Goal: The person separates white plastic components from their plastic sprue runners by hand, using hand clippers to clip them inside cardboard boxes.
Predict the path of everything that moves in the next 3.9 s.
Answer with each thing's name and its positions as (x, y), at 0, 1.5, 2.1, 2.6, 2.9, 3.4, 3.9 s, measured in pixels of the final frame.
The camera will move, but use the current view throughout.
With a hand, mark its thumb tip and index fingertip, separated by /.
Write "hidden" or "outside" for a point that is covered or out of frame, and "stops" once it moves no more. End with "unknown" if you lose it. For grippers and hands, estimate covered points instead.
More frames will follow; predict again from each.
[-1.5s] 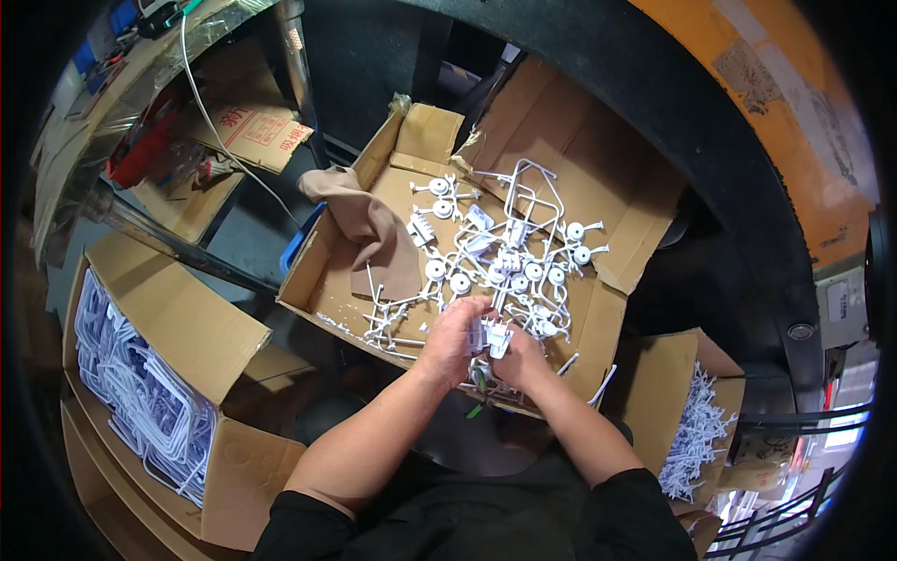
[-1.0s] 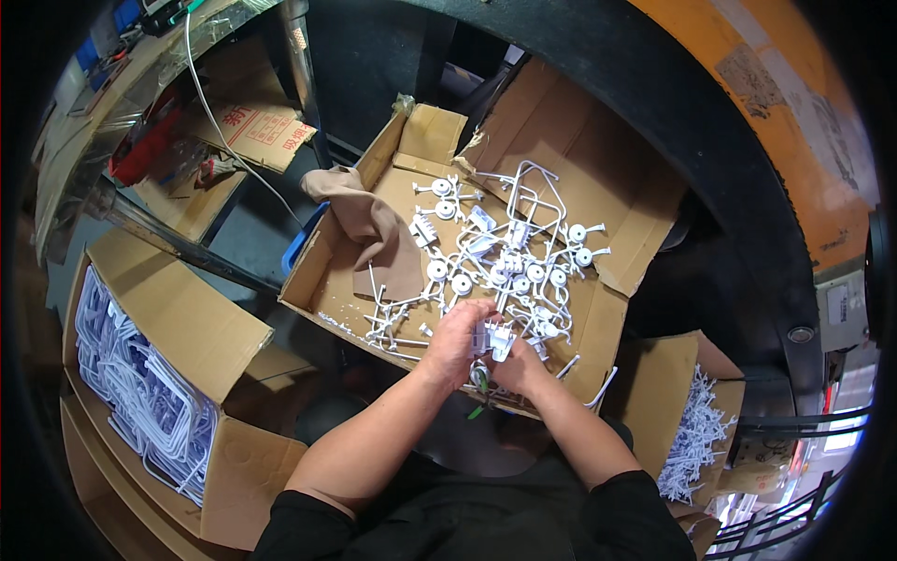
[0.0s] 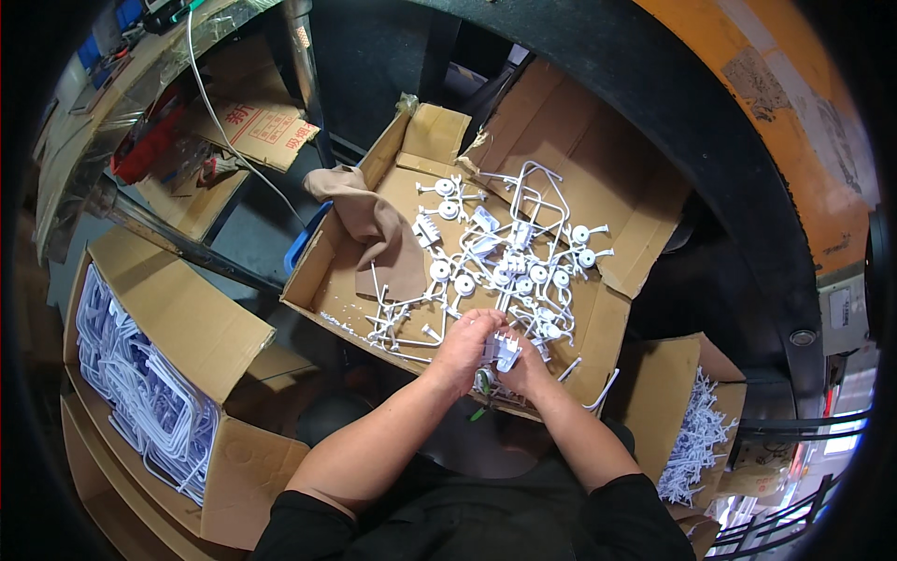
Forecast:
bunch of white plastic clips: (502, 349) (454, 441) (348, 526) (574, 482) (614, 529) hidden hidden
left hand: (495, 318)/(502, 315) (452, 405)/(457, 407) (327, 499)/(335, 490) (591, 432)/(600, 443) (637, 495)/(632, 517) (580, 466)/(574, 472) (464, 391)/(465, 368)
right hand: (489, 358)/(483, 336) (536, 348)/(535, 339) (500, 365)/(504, 346) (560, 510)/(596, 471) (598, 547)/(624, 519) outside/(680, 559) (640, 471)/(646, 461)

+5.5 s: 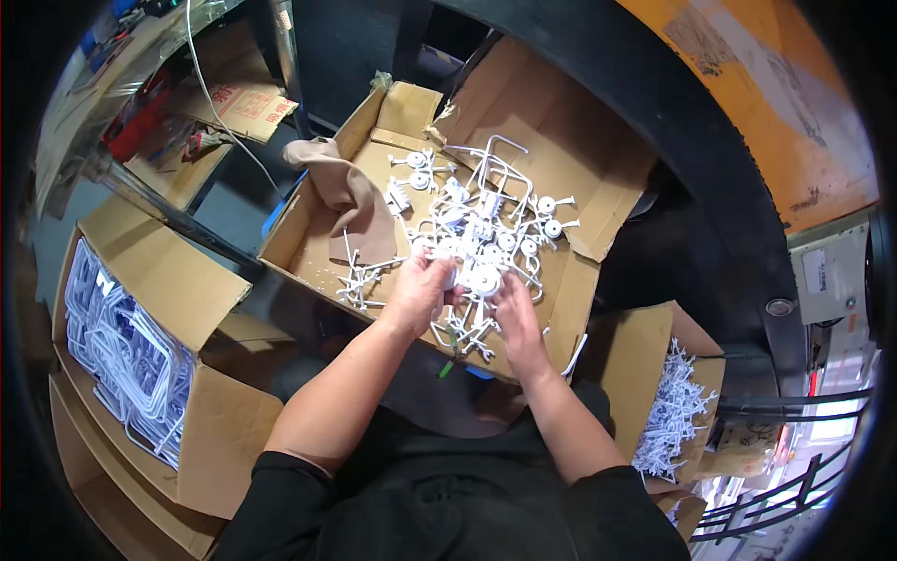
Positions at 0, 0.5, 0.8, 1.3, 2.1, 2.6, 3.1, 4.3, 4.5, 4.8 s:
green-handled clippers: (450, 362) (468, 367) (446, 435) (473, 308) (508, 303) (501, 291) (517, 285) (465, 311) (474, 293) (498, 255)
white plastic sprue with wheels: (469, 279) (465, 280) (460, 273) (461, 277) (449, 263) (471, 279) (477, 286) (450, 281) (450, 280) hidden
left hand: (453, 258)/(456, 256) (436, 237)/(440, 245) (426, 232)/(433, 247) (425, 244)/(442, 251) (427, 227)/(431, 238) (479, 264)/(473, 278) (451, 267)/(458, 251) (438, 252)/(444, 260) (441, 251)/(452, 265) (431, 237)/(432, 242)
right hand: (506, 302)/(498, 276) (462, 355)/(462, 341) (447, 455)/(428, 441) (471, 319)/(475, 292) (482, 317)/(488, 299) (479, 289)/(470, 278) (516, 283)/(507, 276) (461, 316)/(461, 300) (467, 300)/(474, 297) (497, 265)/(499, 246)

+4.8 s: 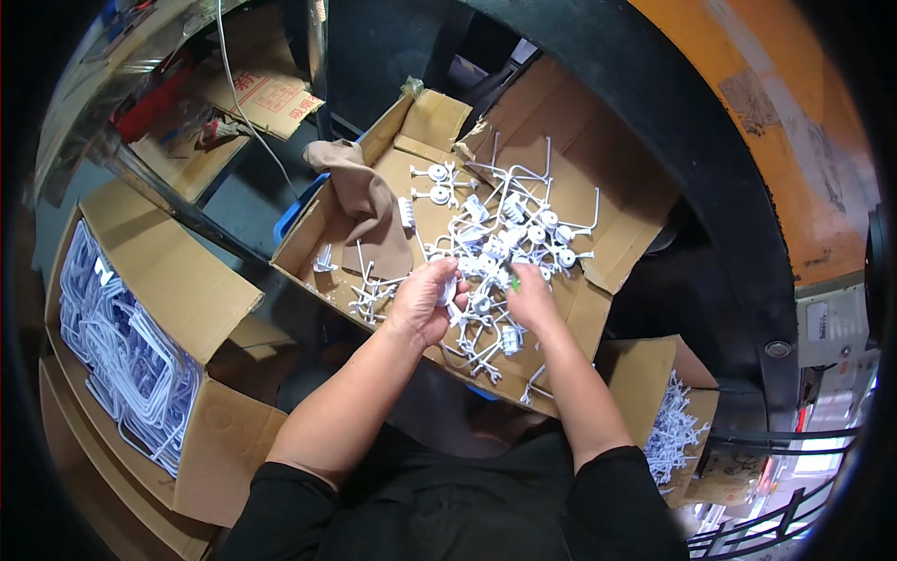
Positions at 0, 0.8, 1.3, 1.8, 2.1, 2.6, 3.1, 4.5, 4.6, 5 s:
green-handled clippers: (513, 279) (576, 315) (567, 318) (520, 330) (503, 319) (530, 328) (559, 308) (496, 328) (498, 327) (483, 332)
white plastic sprue with wheels: hidden (537, 285) (523, 288) (504, 282) (505, 288) (485, 269) (475, 302) (477, 303) (477, 307) hidden
handful of white plastic wheels: (448, 290) hidden hidden hidden hidden hidden hidden hidden hidden (432, 259)
left hand: (452, 259)/(453, 264) (475, 283)/(474, 270) (503, 312)/(492, 271) (469, 259)/(476, 240) (475, 263)/(484, 265) (466, 256)/(469, 257) (484, 268)/(489, 277) (475, 274)/(477, 274) (480, 276)/(485, 275) (415, 221)/(439, 221)
right hand: (511, 288)/(514, 269) (558, 310)/(559, 305) (562, 305)/(561, 297) (510, 328)/(512, 302) (490, 320)/(489, 303) (510, 332)/(508, 325) (546, 310)/(542, 302) (489, 329)/(493, 310) (487, 326)/(486, 314) (477, 332)/(477, 315)

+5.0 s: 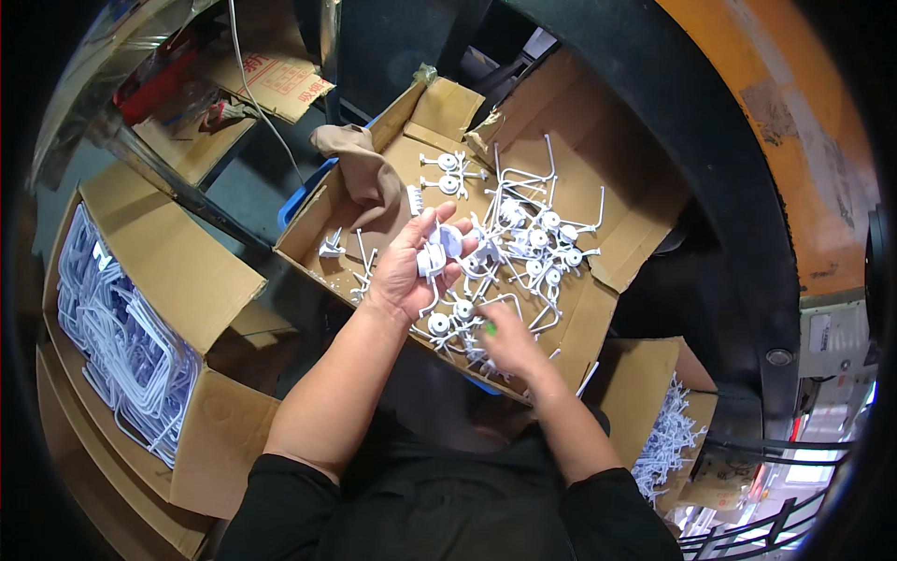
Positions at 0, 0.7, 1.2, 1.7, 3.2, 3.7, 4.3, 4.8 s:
green-handled clippers: (488, 325) (518, 320) (555, 313) (505, 345) hidden hidden (524, 323) (514, 312)
white plastic sprue with wheels: (453, 321) (487, 316) (494, 292) (499, 315) (492, 334) (491, 334) (517, 292) (507, 288)
left hand: (424, 211)/(448, 212) (466, 230)/(464, 237) (483, 256)/(478, 277) (497, 278)/(485, 291) (499, 299)/(508, 281) (503, 319)/(517, 283) (500, 282)/(486, 295) (504, 312)/(492, 303)
right hand: (482, 325)/(482, 308) (508, 328)/(509, 324) (535, 315)/(537, 296) (493, 338)/(486, 327) (477, 364)/(473, 347) (475, 357)/(470, 336) (506, 319)/(503, 319) (503, 314)/(508, 309)

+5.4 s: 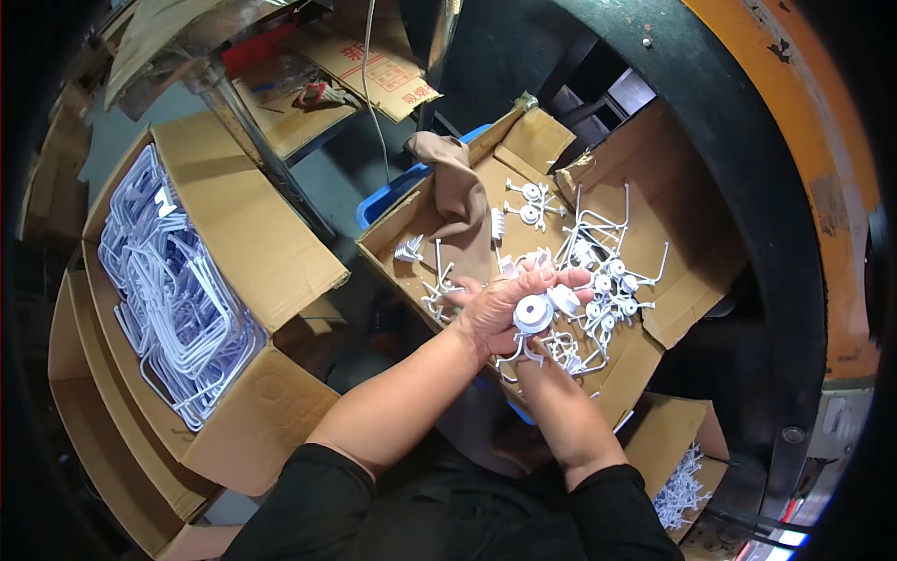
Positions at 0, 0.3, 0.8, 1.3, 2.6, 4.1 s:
green-handled clippers: (483, 322) (438, 307) (421, 286) hidden (551, 387) (700, 459)
handful of white plastic wheels: (544, 309) (531, 306) (521, 309) (482, 259) (500, 277) (503, 295)
bunch of bare white runners: (439, 295) (424, 293) (414, 290) hidden (544, 374) (704, 446)
left hand: (542, 269)/(559, 270) (535, 274)/(548, 262) (523, 265)/(535, 267) (467, 218)/(485, 221) (498, 233)/(512, 240) (513, 256)/(523, 264)
right hand: (471, 294)/(468, 276) (429, 302)/(437, 280) (423, 300)/(430, 275) (466, 317)/(463, 294) (551, 397)/(543, 372) (687, 451)/(703, 440)

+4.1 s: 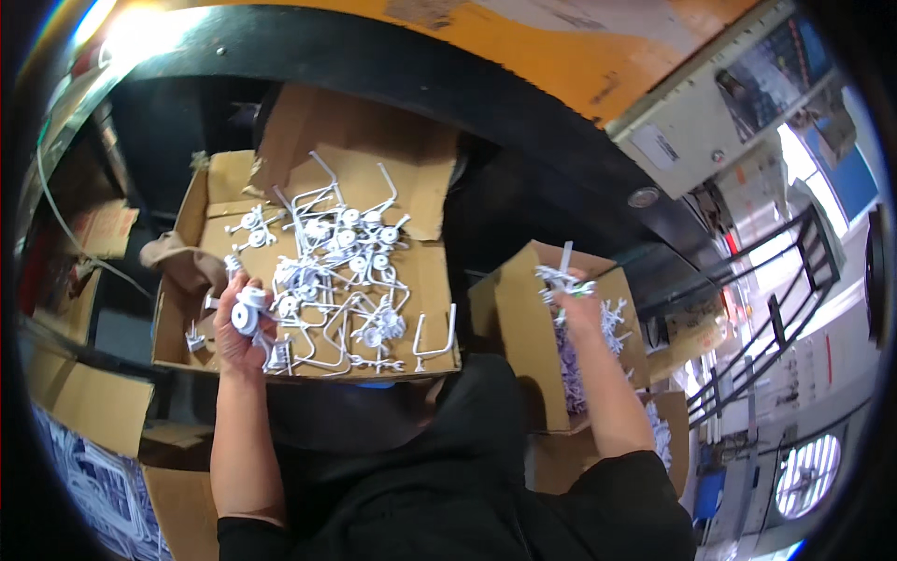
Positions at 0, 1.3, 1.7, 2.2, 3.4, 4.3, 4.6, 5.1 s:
green-handled clippers: (576, 292) (400, 289) (416, 288) (392, 290) (372, 335) (354, 319) (385, 293) (396, 287)
handful of white plastic wheels: (249, 311) (306, 335) (315, 346) (323, 354) (329, 346) (336, 350) (339, 356) (331, 358)
white plastic sprue with wheels: hidden hidden (365, 305) (358, 318) (354, 312) (333, 311) (347, 307) (358, 316)
left hand: (234, 279)/(245, 278) (305, 297)/(306, 280) (318, 313)/(331, 290) (331, 323)/(337, 307) (328, 314)/(330, 305) (329, 315)/(323, 306) (340, 323)/(337, 306) (340, 320)/(344, 295)
right hand: (555, 296)/(563, 277) (388, 305)/(384, 289) (394, 303)/(389, 280) (367, 316)/(349, 287) (363, 337)/(361, 329) (339, 323)/(335, 295) (363, 292)/(361, 290) (385, 285)/(380, 286)

